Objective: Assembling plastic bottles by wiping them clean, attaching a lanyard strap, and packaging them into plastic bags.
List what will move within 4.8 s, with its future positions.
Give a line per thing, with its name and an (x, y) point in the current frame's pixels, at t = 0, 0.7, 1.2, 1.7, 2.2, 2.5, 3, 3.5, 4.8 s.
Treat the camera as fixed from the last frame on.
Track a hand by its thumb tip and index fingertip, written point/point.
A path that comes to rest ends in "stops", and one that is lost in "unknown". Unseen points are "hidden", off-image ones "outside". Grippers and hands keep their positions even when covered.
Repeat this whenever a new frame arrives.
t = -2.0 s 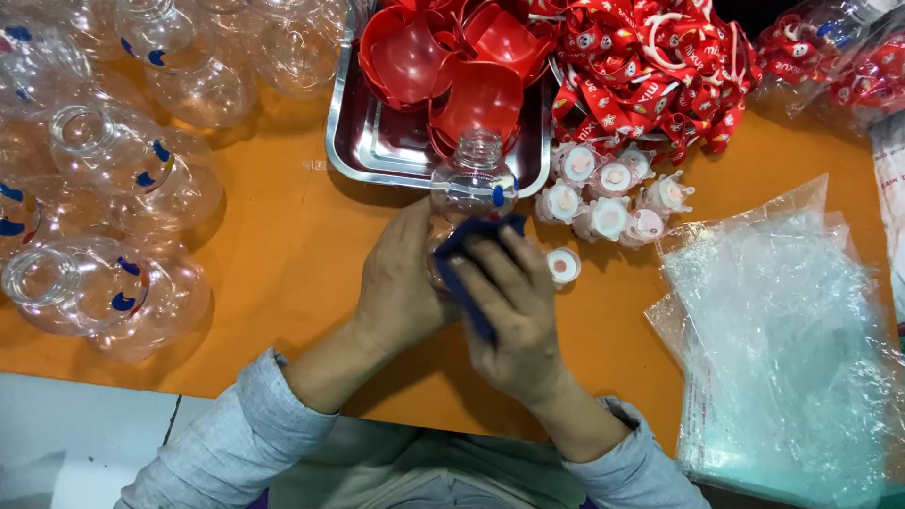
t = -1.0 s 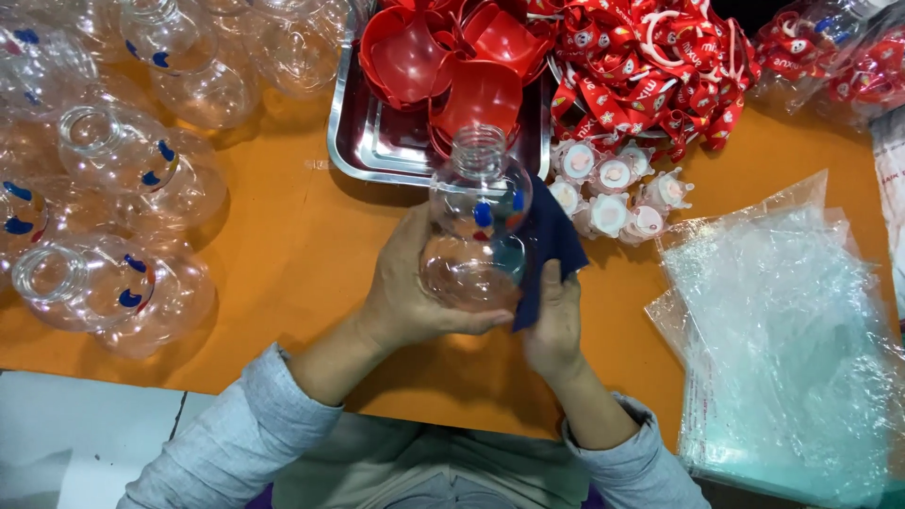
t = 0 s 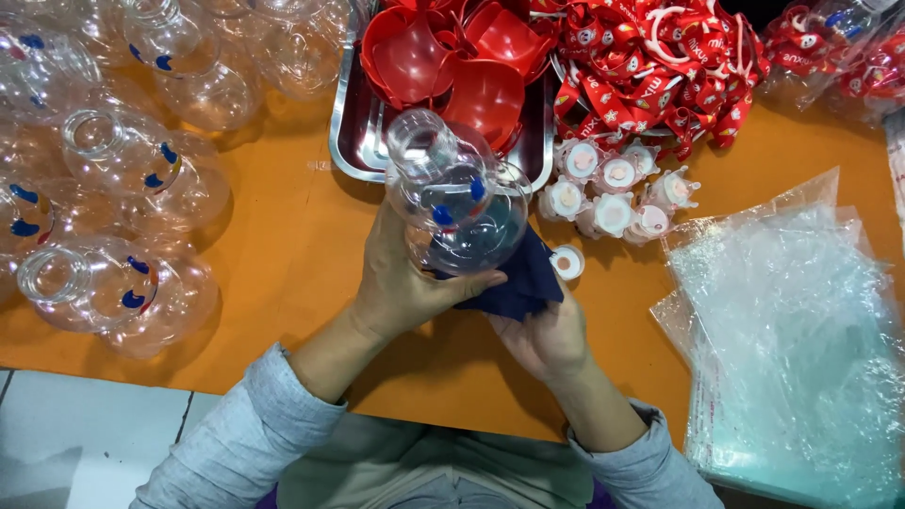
clear snowman-shaped plastic bottle: (455, 198) (497, 241) (486, 231) (483, 217) (487, 240) (497, 256) (510, 309) (511, 312) (447, 183)
dark blue wiping cloth: (520, 276) (563, 248) (551, 269) (500, 272) (534, 273) (555, 277) (555, 261) (569, 256) (457, 263)
left hand: (502, 274)/(432, 175) (514, 334)/(482, 230) (510, 321)/(477, 224) (502, 301)/(466, 206) (489, 332)/(462, 219) (484, 352)/(471, 217) (468, 365)/(494, 222) (478, 367)/(506, 234) (389, 214)/(427, 191)
right hand: (547, 249)/(494, 247) (578, 238)/(509, 275) (563, 279)/(529, 244) (510, 316)/(483, 263) (545, 288)/(534, 254) (558, 267)/(543, 238) (584, 234)/(552, 232) (591, 244)/(546, 252) (423, 339)/(403, 283)

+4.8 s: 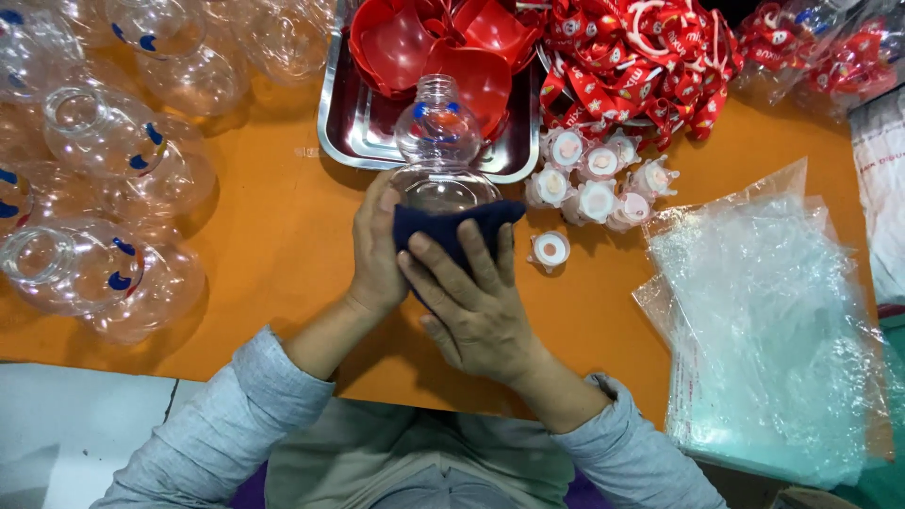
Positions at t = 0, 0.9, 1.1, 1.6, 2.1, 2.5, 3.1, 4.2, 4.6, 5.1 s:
clear snowman-shaped plastic bottle: (441, 163) (471, 222) (496, 251) (504, 242) (499, 221) (491, 207) (475, 196) (474, 188) (482, 204) (495, 235)
dark blue wiping cloth: (452, 240) (524, 257) (543, 259) (524, 281) (518, 262) (501, 271) (538, 242) (513, 252) (561, 254) (542, 261)
left hand: (385, 193)/(421, 172) (451, 309)/(470, 198) (492, 350)/(494, 206) (519, 305)/(497, 195) (518, 283)/(482, 177) (509, 269)/(460, 168) (492, 254)/(446, 162) (489, 248)/(455, 179) (460, 255)/(465, 186) (434, 246)/(476, 200)
right hand: (420, 315)/(400, 260) (543, 256)/(494, 212) (565, 245)/(509, 212) (570, 193)/(495, 206) (561, 187)/(482, 210) (549, 193)/(476, 208) (551, 237)/(531, 206) (520, 283)/(477, 235) (570, 262)/(547, 232) (508, 279)/(494, 221)

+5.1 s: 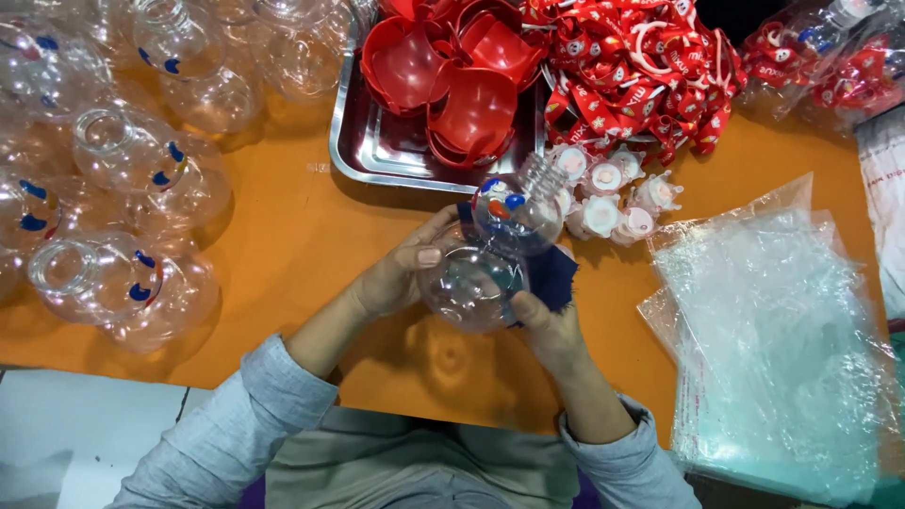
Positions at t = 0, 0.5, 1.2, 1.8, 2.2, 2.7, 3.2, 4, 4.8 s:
clear snowman-shaped plastic bottle: (495, 247) (502, 242) (476, 202) (469, 231) (472, 233) (473, 240) stops
dark blue wiping cloth: (540, 273) (548, 267) (555, 242) (522, 337) (533, 331) stops
left hand: (436, 257)/(478, 213) (450, 262)/(482, 207) (484, 267)/(450, 180) (464, 286)/(453, 188) (464, 292)/(455, 183) (480, 295)/(449, 180) (429, 239)/(430, 168) (405, 202)/(419, 183) (408, 193)/(414, 183)
right hand: (508, 290)/(495, 234) (514, 279)/(507, 224) (604, 252)/(582, 226) (535, 296)/(525, 309) (543, 310)/(580, 279) (549, 284)/(579, 254) (529, 286)/(542, 240) (594, 141)/(611, 124) (443, 133)/(444, 88)

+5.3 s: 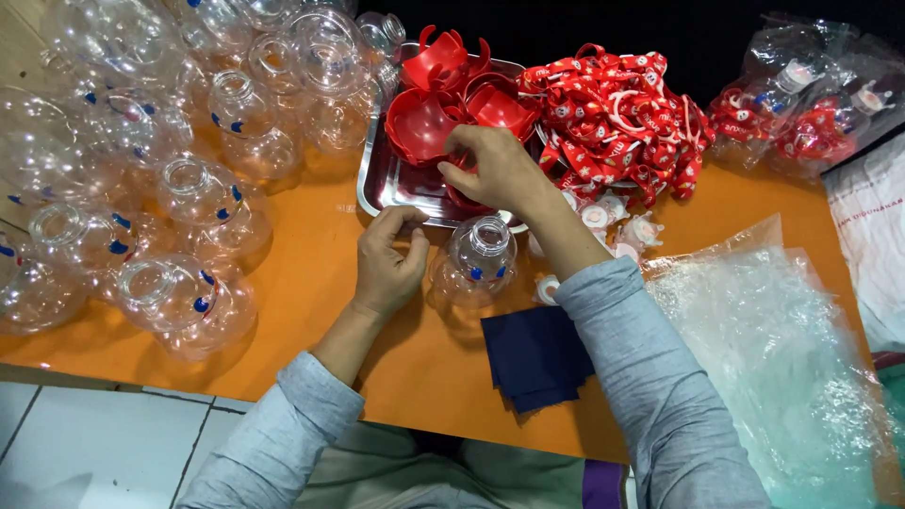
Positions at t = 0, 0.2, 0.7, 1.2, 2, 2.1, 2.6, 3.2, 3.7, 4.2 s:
clear snowman-shaped plastic bottle: (477, 263) (477, 263) (477, 263) (477, 263) (477, 263) (477, 263) (487, 259) (470, 263) (451, 280) (443, 290)
red plastic cape piece: (464, 173) (473, 168) (485, 148) (510, 126) (560, 273) (574, 279) (586, 288) (538, 305) (501, 314) (496, 324)
left hand: (417, 231)/(429, 222) (418, 231)/(428, 221) (417, 230)/(427, 223) (405, 221)/(414, 210) (525, 288)/(526, 269) (538, 295)/(537, 278) (512, 295)/(443, 223) (481, 310)/(472, 260) (491, 315)/(474, 263) (487, 321)/(476, 256)
right hand: (446, 171)/(442, 152) (461, 168)/(459, 147) (510, 126)/(513, 105) (574, 110)/(570, 80) (571, 229)/(533, 210) (589, 229)/(546, 223) (588, 234)/(573, 250) (532, 252)/(518, 263) (504, 260)/(495, 257) (490, 265)/(483, 262)

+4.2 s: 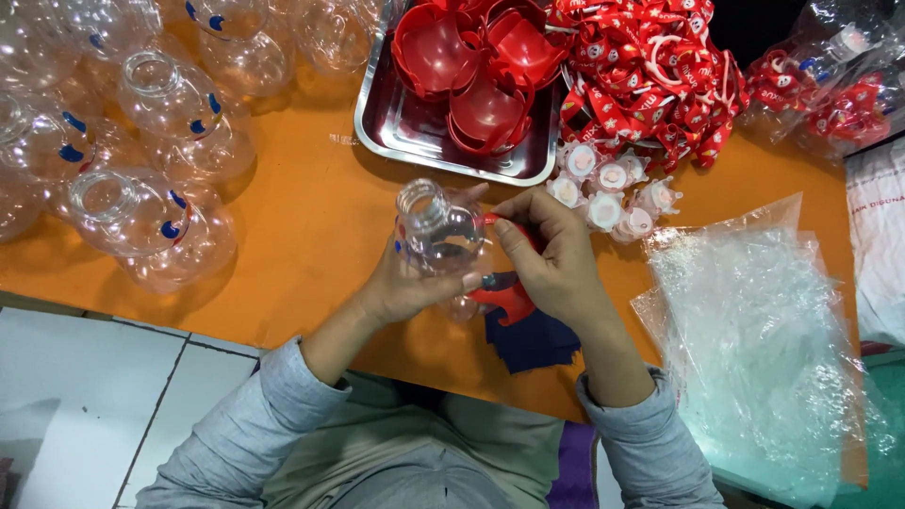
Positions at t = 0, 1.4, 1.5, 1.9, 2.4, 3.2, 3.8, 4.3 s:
clear snowman-shaped plastic bottle: (445, 243) (449, 228) (437, 219) (468, 212) (456, 204) (461, 198) (475, 204) (482, 240)
red plastic cape piece: (509, 287) (486, 228) (465, 213) (472, 206) (452, 199) (448, 193) (452, 193) (454, 200)
left hand: (491, 282)/(484, 208) (488, 257)/(445, 158) (477, 244)/(419, 150) (483, 278)/(446, 163) (477, 251)/(438, 171) (466, 259)/(437, 159) (486, 263)/(431, 147) (459, 257)/(441, 192)
right hand: (500, 220)/(492, 216) (523, 168)/(494, 165) (477, 192)/(461, 171) (534, 165)/(482, 161) (443, 238)/(470, 159) (424, 246)/(474, 166) (509, 204)/(509, 149) (571, 143)/(573, 137)

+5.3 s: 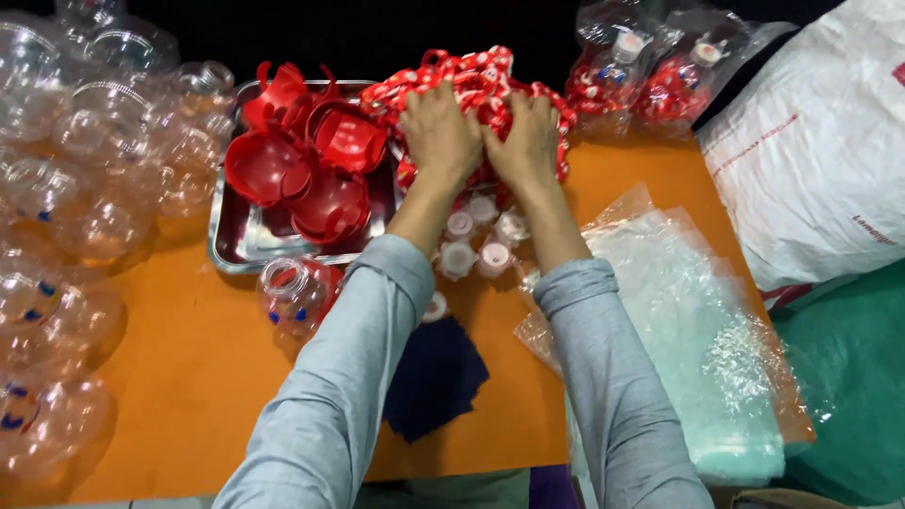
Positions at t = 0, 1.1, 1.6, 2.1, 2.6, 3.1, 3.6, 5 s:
red lanyard with pink ring: hidden (525, 303) (352, 443) (268, 360) (279, 376) (365, 381) (326, 356) (289, 416)
left hand: (472, 110)/(449, 89) (469, 141)/(477, 165) (271, 361)/(281, 376) outside (49, 409)/(74, 391) (210, 385)/(208, 341) (113, 365)/(119, 354) (177, 424)/(195, 339)
right hand: (485, 124)/(511, 100) (601, 113)/(572, 137) (394, 368)/(368, 359) (501, 305)/(511, 338) (413, 355)/(404, 294) (564, 285)/(549, 352) (516, 277)/(485, 310) (340, 363)/(313, 386)

